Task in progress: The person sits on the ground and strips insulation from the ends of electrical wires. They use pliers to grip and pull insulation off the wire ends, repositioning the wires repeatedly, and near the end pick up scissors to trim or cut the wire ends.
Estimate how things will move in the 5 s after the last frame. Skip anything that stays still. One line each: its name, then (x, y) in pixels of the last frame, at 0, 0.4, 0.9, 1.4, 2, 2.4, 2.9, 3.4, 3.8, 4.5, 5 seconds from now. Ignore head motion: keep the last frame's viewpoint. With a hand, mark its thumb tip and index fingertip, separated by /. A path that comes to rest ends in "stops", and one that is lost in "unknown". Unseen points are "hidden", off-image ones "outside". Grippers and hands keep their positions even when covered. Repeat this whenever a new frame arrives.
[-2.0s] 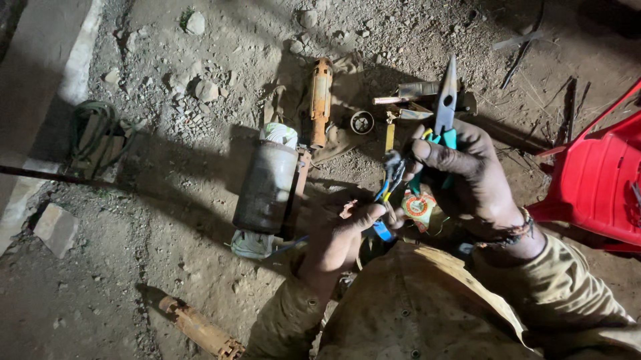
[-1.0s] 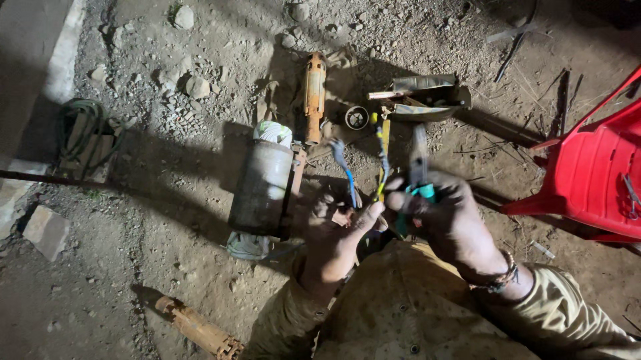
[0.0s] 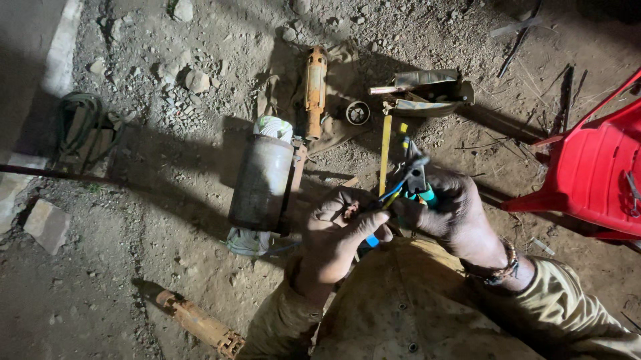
teal-handled needle-nose pliers: (420, 188) (445, 161) (428, 185) (439, 180) (451, 162) (444, 165) (458, 168) (437, 188) (433, 187) (442, 190) (428, 170)
blue and yellow electrical wires: (393, 193) (384, 197) (389, 202) (384, 200) (391, 215) (391, 216) (377, 199) (400, 248) (391, 234) (383, 234) (370, 209)
left hand: (376, 217)/(373, 208) (368, 218)/(367, 205) (376, 222)/(362, 215) (380, 223)/(370, 213) (378, 235)/(357, 221) (377, 240)/(373, 225) (368, 224)/(378, 225) (398, 244)/(389, 243) (377, 246)/(373, 237) (368, 244)/(367, 231) (367, 229)/(378, 221)
right hand: (403, 210)/(404, 202) (425, 176)/(424, 159) (409, 205)/(400, 198) (422, 195)/(410, 183) (419, 188)/(420, 176) (411, 189)/(413, 181) (406, 187)/(412, 180) (413, 217)/(406, 208) (414, 201)/(405, 201) (419, 202)/(408, 212) (417, 172)/(399, 170)

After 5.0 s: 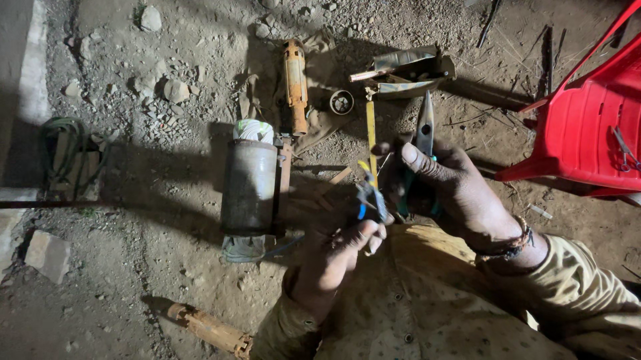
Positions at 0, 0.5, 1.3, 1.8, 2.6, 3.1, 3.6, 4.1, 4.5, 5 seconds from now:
teal-handled needle-nose pliers: (423, 152) (393, 216) (402, 213) (418, 186) (389, 209) (391, 210) (406, 216) (409, 204) (382, 194) (378, 187)
blue and yellow electrical wires: (369, 203) (333, 185) (337, 199) (374, 224) (350, 208) (352, 210) (360, 223) (365, 223) (336, 190) (337, 192)
left hand: (369, 224)/(379, 214) (341, 204)/(340, 189) (338, 223)/(343, 197) (353, 250)/(370, 245) (344, 225)/(356, 221) (344, 229)/(356, 225) (343, 227)/(351, 172) (366, 195)/(361, 192) (308, 170)/(317, 161) (313, 159)/(320, 158)
right hand: (412, 157)/(393, 156) (389, 241)/(378, 211) (400, 239)/(385, 209) (399, 202)/(395, 208) (413, 228)/(379, 193) (419, 228)/(384, 196) (452, 215)/(419, 190) (496, 142)/(449, 134) (409, 228)/(393, 173) (409, 219)/(383, 168)

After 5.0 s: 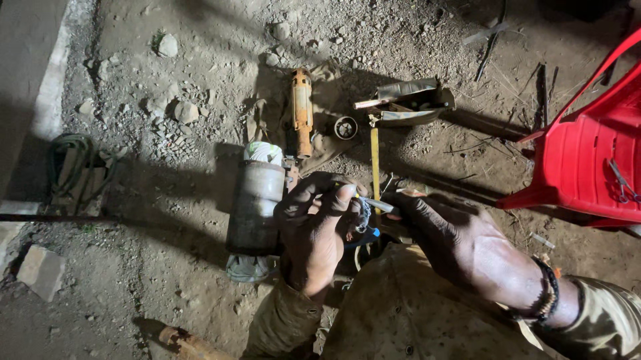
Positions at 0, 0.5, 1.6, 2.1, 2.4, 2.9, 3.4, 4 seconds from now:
teal-handled needle-nose pliers: (395, 211) (409, 216) hidden hidden hidden (384, 202) (372, 203) (363, 222)
blue and yellow electrical wires: (363, 214) (375, 219) hidden hidden hidden (311, 209) (310, 206) (290, 214)
left hand: (347, 187)/(351, 187) (367, 199)/(369, 193) (320, 243)/(318, 234) (347, 213)/(348, 207) (327, 216)/(328, 211) (341, 226)/(342, 223) (301, 209)/(295, 202) (282, 219)/(299, 204)
right hand: (420, 239)/(400, 196) (436, 225)/(414, 193) (393, 271)/(367, 234) (416, 231)/(387, 185) (433, 203)/(411, 157) (414, 225)/(385, 179) (402, 216)/(376, 186) (375, 261)/(356, 210)

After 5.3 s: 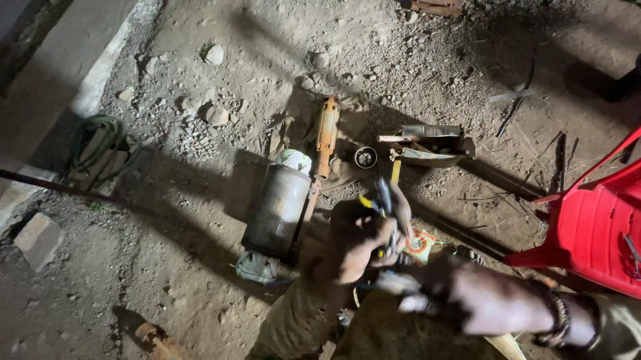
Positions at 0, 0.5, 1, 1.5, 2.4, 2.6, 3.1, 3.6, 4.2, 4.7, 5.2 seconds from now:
teal-handled needle-nose pliers: (413, 290) (421, 248) (417, 215) (476, 228) (446, 255) (448, 261) (452, 245) (445, 248) (476, 245) (451, 268) (448, 271)
blue and yellow electrical wires: (384, 215) (375, 197) (384, 198) (369, 196) (381, 212) (384, 211) (372, 212) (392, 224) (402, 235) (423, 295) (414, 296)
left hand: (391, 220)/(398, 218) (366, 182)/(373, 179) (378, 184)/(377, 175) (375, 195)/(377, 203) (381, 201)/(391, 209) (385, 203)/(392, 213) (368, 204)/(378, 200) (381, 213)/(399, 211) (420, 240)/(415, 230) (411, 262)/(425, 259) (416, 275)/(416, 261)
right hand: (413, 317)/(386, 282) (447, 298)/(433, 236) (420, 255)/(424, 195) (500, 217)/(476, 199) (442, 261)/(418, 229) (446, 269)/(417, 253) (445, 255)/(427, 236) (445, 280)/(427, 249) (452, 266)/(449, 243) (432, 284)/(422, 283) (428, 288)/(417, 287)

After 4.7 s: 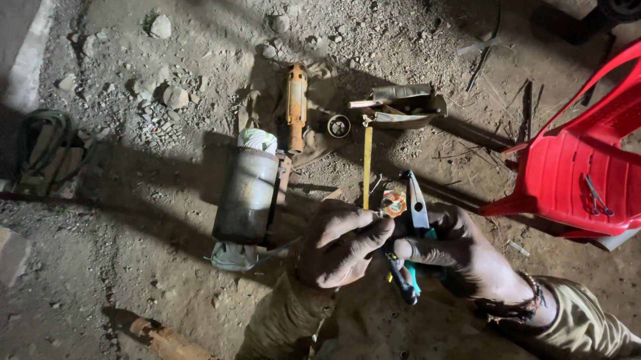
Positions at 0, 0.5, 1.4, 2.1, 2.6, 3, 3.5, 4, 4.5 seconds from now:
teal-handled needle-nose pliers: (421, 230) (417, 233) (388, 237) (444, 217) (416, 202) (442, 197) (469, 170) (383, 207) (382, 171)
blue and yellow electrical wires: (393, 262) (383, 265) (313, 198) (354, 190) (369, 188) (386, 206) (336, 210) (359, 191) (362, 152)
left hand: (379, 229)/(390, 225) (384, 243)/(381, 229) (350, 186)/(352, 176) (348, 199)/(344, 187) (364, 215)/(359, 200) (371, 224)/(375, 215) (337, 227)/(333, 217) (356, 209)/(355, 196) (369, 159)/(367, 158)
right hand: (402, 249)/(393, 249) (398, 254)/(387, 254) (394, 259)/(370, 241) (421, 233)/(410, 214) (381, 216)/(387, 184) (409, 222)/(409, 204) (456, 200)/(444, 180) (394, 229)/(390, 187) (383, 173)/(382, 153)

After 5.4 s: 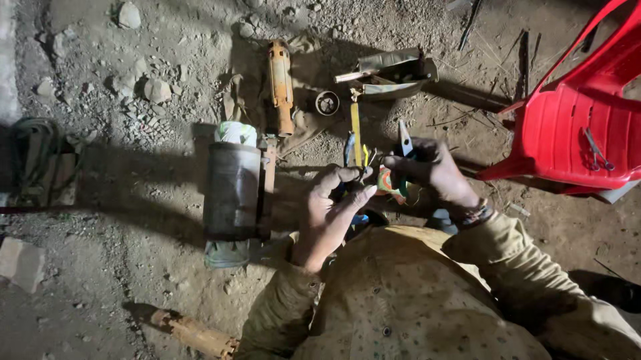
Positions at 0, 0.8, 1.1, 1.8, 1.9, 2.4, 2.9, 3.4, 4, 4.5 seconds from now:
teal-handled needle-nose pliers: (407, 152) (387, 157) (393, 165) (388, 193) (389, 195) (393, 202) (394, 202) (380, 217) (398, 222) (424, 270)
blue and yellow electrical wires: (359, 164) (360, 189) (350, 183) (350, 196) (350, 197) (354, 195) (357, 201) (331, 202) (332, 194) (345, 203)
left hand: (370, 189)/(362, 180) (353, 207)/(367, 209) (346, 208)/(355, 195) (336, 207)/(341, 188) (337, 208)/(341, 189) (343, 212)/(348, 196) (347, 217)/(352, 201) (320, 216)/(337, 188) (339, 212)/(334, 206) (361, 227)/(354, 216)
right hand: (391, 162)/(395, 166) (365, 176)/(367, 176) (372, 182)/(369, 171) (366, 212)/(359, 208) (367, 211)/(367, 211) (371, 218)/(371, 215) (374, 217)/(378, 212) (375, 213)/(357, 216) (436, 205)/(382, 202) (421, 273)/(403, 269)

